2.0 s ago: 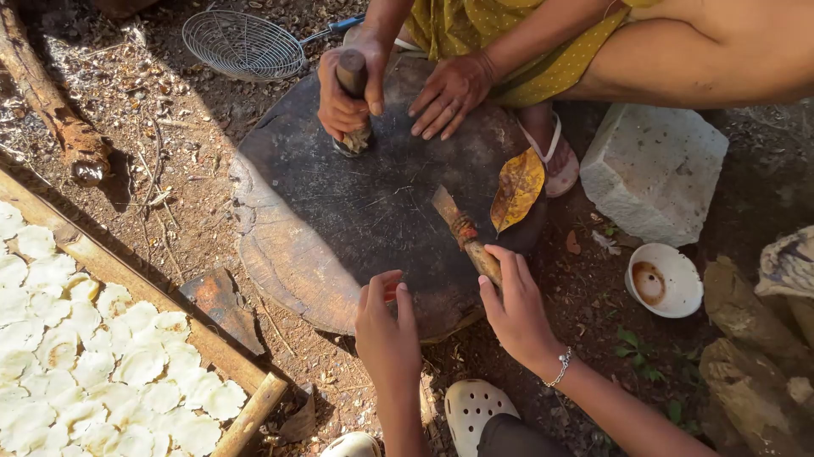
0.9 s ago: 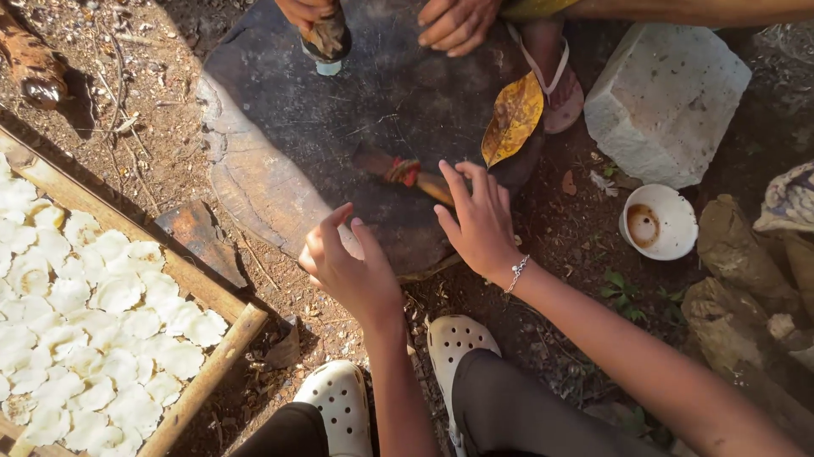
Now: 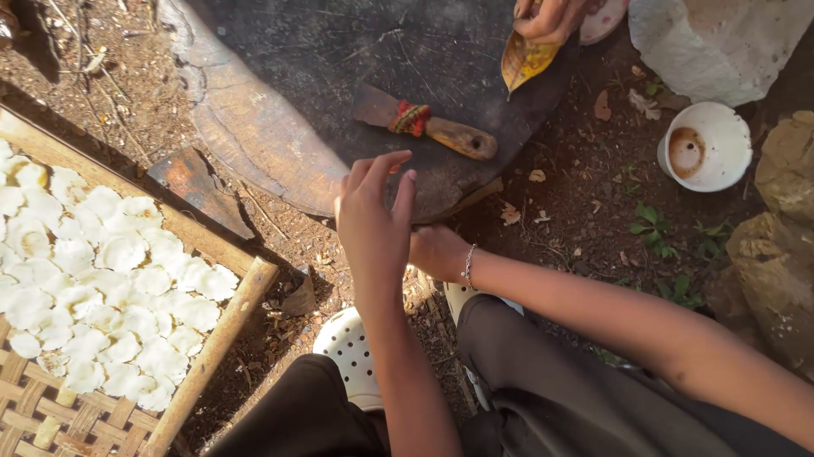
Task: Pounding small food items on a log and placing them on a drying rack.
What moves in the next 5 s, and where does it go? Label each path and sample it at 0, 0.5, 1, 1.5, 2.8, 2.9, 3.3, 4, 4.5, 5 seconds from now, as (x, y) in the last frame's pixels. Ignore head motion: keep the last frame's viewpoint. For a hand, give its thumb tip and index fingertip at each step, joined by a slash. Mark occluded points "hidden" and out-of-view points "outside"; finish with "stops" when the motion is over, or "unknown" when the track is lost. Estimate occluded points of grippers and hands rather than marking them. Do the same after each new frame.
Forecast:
wooden-handled scraper with red binding: (411, 118) (411, 118) (411, 118) (411, 118) (382, 124) (381, 124) (380, 123) (371, 86) (361, 101) (345, 109)
left hand: (410, 173)/(404, 157) (406, 211)/(395, 208) (382, 196)/(367, 186) (384, 157)/(369, 144) (363, 147)/(321, 120) (366, 145)/(322, 117) (372, 154)/(315, 122) (368, 151)/(332, 126) (430, 132)/(414, 111) (356, 238)/(378, 124)
right hand: (414, 255)/(413, 250) (408, 257)/(396, 243) (440, 62)/(475, 4) (459, 103)/(461, 111) (430, 165)/(434, 133) (429, 166)/(433, 133) (429, 166)/(434, 132) (414, 134)/(430, 101) (414, 138)/(413, 102) (376, 132)/(369, 93)

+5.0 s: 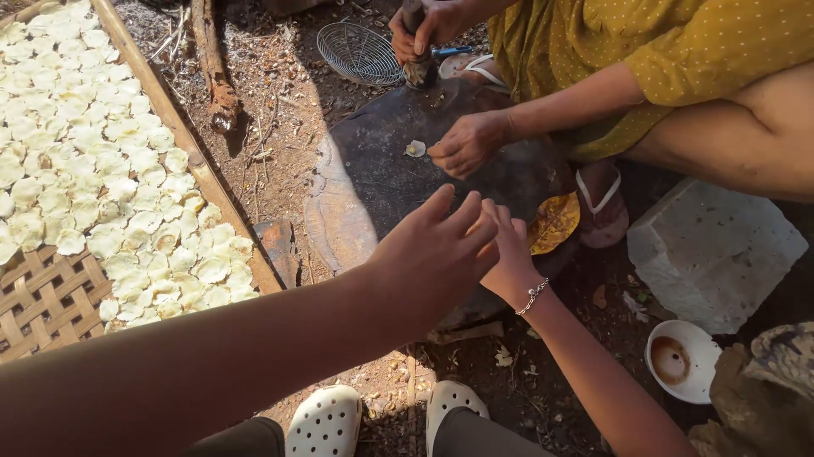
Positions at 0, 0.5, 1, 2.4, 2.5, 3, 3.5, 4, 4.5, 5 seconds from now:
wooden-handled scraper with red binding: (459, 224) (461, 222) (461, 222) (461, 222) (461, 222) (461, 222) (461, 222) (445, 213) stops
left hand: (441, 299)/(486, 237) (455, 237)/(442, 169) (459, 234)/(416, 181) (447, 319)/(414, 204) (437, 314)/(426, 199) (468, 365)/(418, 226) (472, 248)/(428, 194) (450, 251)/(418, 211) (445, 260)/(410, 224) (448, 262)/(418, 224)
right hand: (461, 246)/(468, 221) (451, 239)/(484, 168) (459, 240)/(491, 176) (449, 264)/(473, 188) (448, 267)/(469, 192) (460, 289)/(479, 211) (476, 276)/(476, 233) (455, 267)/(468, 242) (455, 266)/(462, 210) (449, 262)/(461, 204)

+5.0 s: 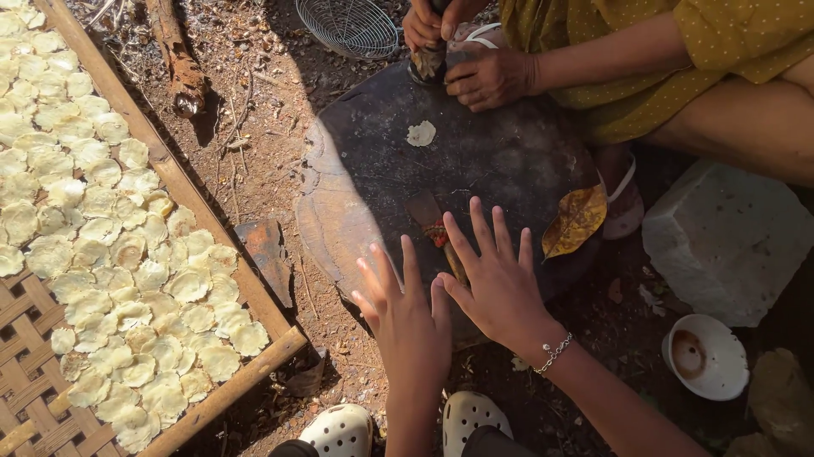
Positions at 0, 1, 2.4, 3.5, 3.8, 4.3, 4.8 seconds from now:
left hand: (439, 281)/(403, 241) (443, 282)/(405, 243) (445, 287)/(413, 236) (448, 288)/(414, 234) (443, 282)/(414, 248) (442, 279)/(433, 279) (444, 279)/(433, 279)
right hand: (440, 278)/(448, 214) (438, 284)/(445, 219) (436, 292)/(439, 223) (437, 292)/(441, 222) (439, 288)/(448, 220) (438, 294)/(444, 223) (438, 295)/(442, 226)

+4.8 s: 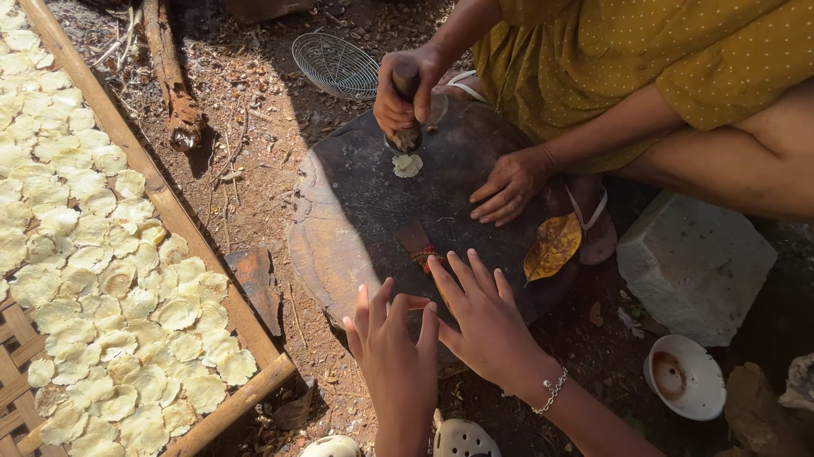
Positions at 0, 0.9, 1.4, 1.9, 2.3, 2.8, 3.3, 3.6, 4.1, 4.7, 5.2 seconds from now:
wooden-handled scraper with red binding: (425, 258) (425, 258) (431, 257) (438, 219) (419, 203) (420, 201) (420, 183) (439, 196) (513, 283) (475, 266) (475, 266)
thin pale flattened chip: (407, 165) (407, 165) (407, 165) (407, 165) (407, 165) (400, 154) (397, 147) (406, 142) (441, 273) (448, 281) (451, 303)
left hand: (433, 308)/(423, 308) (433, 310)/(418, 298) (430, 310)/(413, 296) (427, 304)/(412, 292) (423, 300)/(411, 288) (414, 299)/(401, 284) (412, 301)/(398, 284) (398, 284)/(392, 276) (414, 279)/(414, 297) (432, 329)/(431, 330) (426, 313)/(413, 302)
right hand: (428, 323)/(431, 256) (432, 321)/(434, 259) (441, 309)/(430, 258) (440, 248)/(453, 221) (419, 225)/(432, 201) (420, 218)/(431, 195) (419, 198)/(429, 178) (430, 218)/(443, 190) (530, 311)/(524, 289) (443, 297)/(448, 260) (440, 314)/(450, 297)

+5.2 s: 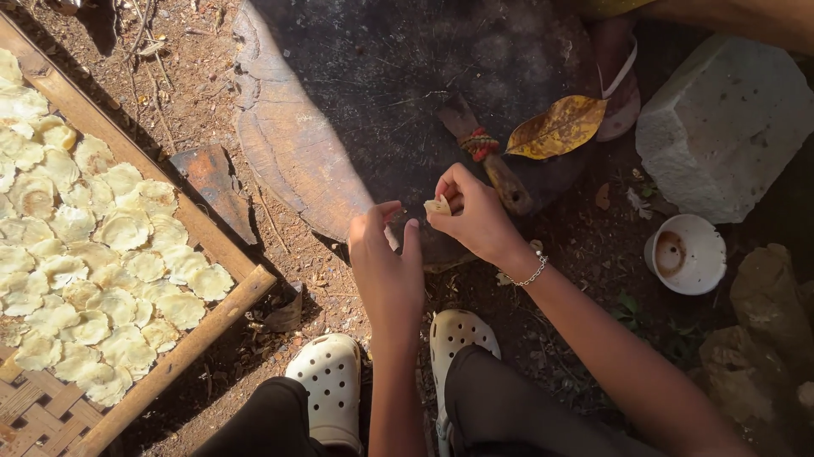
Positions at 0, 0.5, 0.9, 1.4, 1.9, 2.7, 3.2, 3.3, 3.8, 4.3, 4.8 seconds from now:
thin pale flattened chip: (438, 207) (410, 241) (46, 435) outside outside outside stops
right hand: (429, 217)/(438, 197) (419, 234)/(420, 216) (137, 383)/(120, 333) outside outside outside (92, 237)/(125, 136) (171, 219)/(216, 125) (341, 218)/(391, 152) (345, 219)/(397, 158) (335, 229)/(374, 160)

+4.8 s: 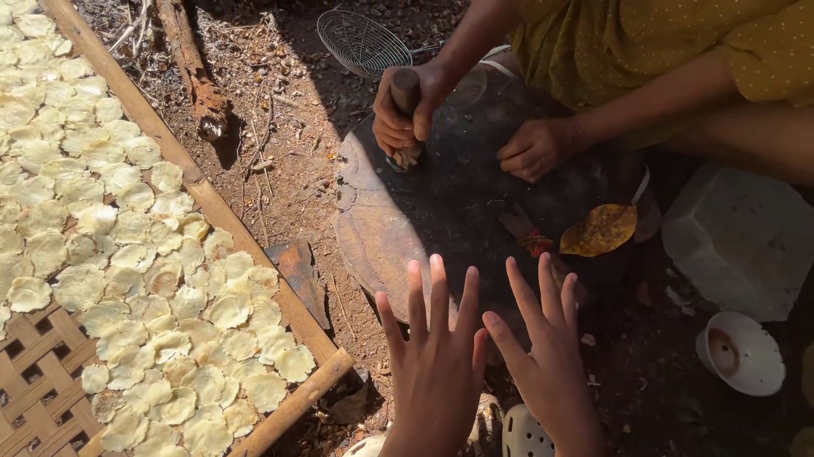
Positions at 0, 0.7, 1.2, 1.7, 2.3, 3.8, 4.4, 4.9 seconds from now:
left hand: (485, 336)/(470, 274) (462, 333)/(445, 277) (480, 381)/(462, 304) (465, 349)/(478, 262) (508, 348)/(499, 279) (471, 370)/(477, 332) (466, 372)/(482, 346) (472, 382)/(488, 366)
right hand: (485, 317)/(508, 259) (457, 308)/(486, 254) (456, 317)/(493, 246) (462, 301)/(491, 224) (503, 339)/(516, 263) (492, 348)/(489, 328) (501, 364)/(493, 332) (503, 360)/(494, 326)

